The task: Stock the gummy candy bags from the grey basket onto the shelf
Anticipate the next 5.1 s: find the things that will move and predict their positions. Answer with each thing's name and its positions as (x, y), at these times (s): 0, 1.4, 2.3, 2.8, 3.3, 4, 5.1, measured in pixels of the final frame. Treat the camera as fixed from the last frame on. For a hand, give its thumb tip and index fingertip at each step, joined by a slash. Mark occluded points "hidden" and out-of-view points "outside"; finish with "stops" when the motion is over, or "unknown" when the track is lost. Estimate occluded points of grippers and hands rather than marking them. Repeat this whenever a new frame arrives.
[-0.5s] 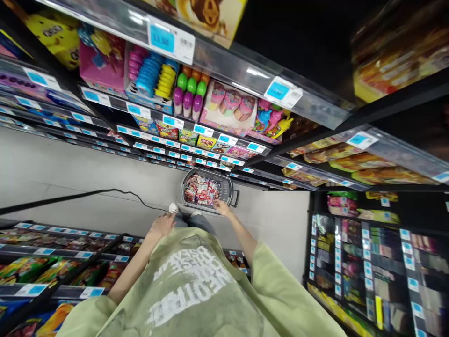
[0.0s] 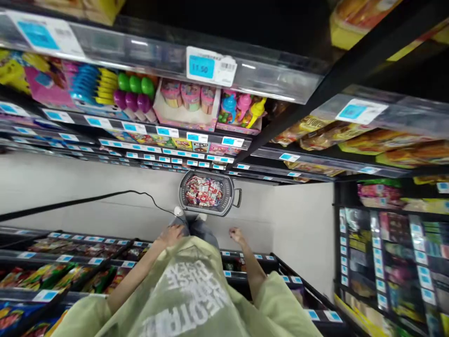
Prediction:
pink lollipop: hidden hidden (216, 185) (208, 205) (203, 222) (125, 223) (65, 240)
left hand: (183, 233)/(186, 229) (214, 186)/(216, 185) (216, 188)/(216, 188) (206, 203)/(206, 204) (202, 218)/(200, 219) (105, 232)/(116, 235) (46, 235)/(58, 230)
right hand: (226, 227)/(228, 227) (205, 211)/(205, 207) (206, 211)/(207, 206) (208, 208)/(211, 203) (205, 225)/(202, 224) unknown

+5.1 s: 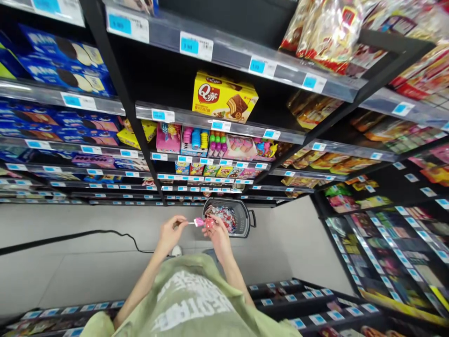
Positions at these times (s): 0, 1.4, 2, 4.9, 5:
pink lollipop: (201, 223) (216, 208) (207, 183) hidden hidden
left hand: (186, 222)/(185, 222) (202, 209)/(203, 211) (192, 185)/(197, 190) (176, 161)/(176, 149) (177, 159)/(176, 148)
right hand: (212, 226)/(210, 217) (223, 207)/(218, 208) (213, 183)/(210, 178) (189, 209)/(188, 207) (196, 213)/(195, 211)

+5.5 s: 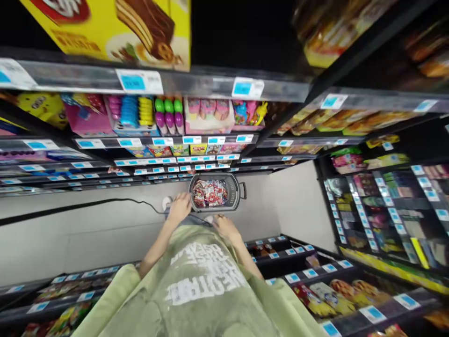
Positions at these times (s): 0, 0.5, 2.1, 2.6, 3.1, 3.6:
left hand: (189, 201)/(190, 195) (215, 227)/(215, 224) (230, 213)/(231, 209) (221, 201)/(223, 199) (225, 192)/(226, 191) (219, 188)/(219, 187)
right hand: (212, 225)/(211, 220) (232, 235)/(232, 232) (243, 215)/(245, 215) (239, 212)/(244, 215) (235, 203)/(243, 204) (235, 203)/(238, 205)

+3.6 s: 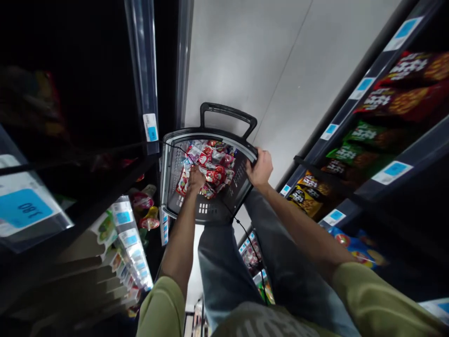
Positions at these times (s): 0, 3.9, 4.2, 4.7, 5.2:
left hand: (201, 172)/(200, 165) outside outside outside outside

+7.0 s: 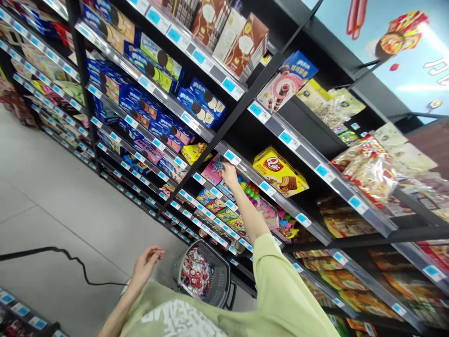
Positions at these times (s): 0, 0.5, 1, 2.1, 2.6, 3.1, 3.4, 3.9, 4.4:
left hand: (162, 249)/(161, 251) (158, 243)/(157, 244) (158, 244)/(157, 245) (205, 254)/(200, 255) (235, 278)/(233, 280) (216, 281)/(215, 284) (208, 279)/(206, 277) (213, 277)/(214, 275) unknown

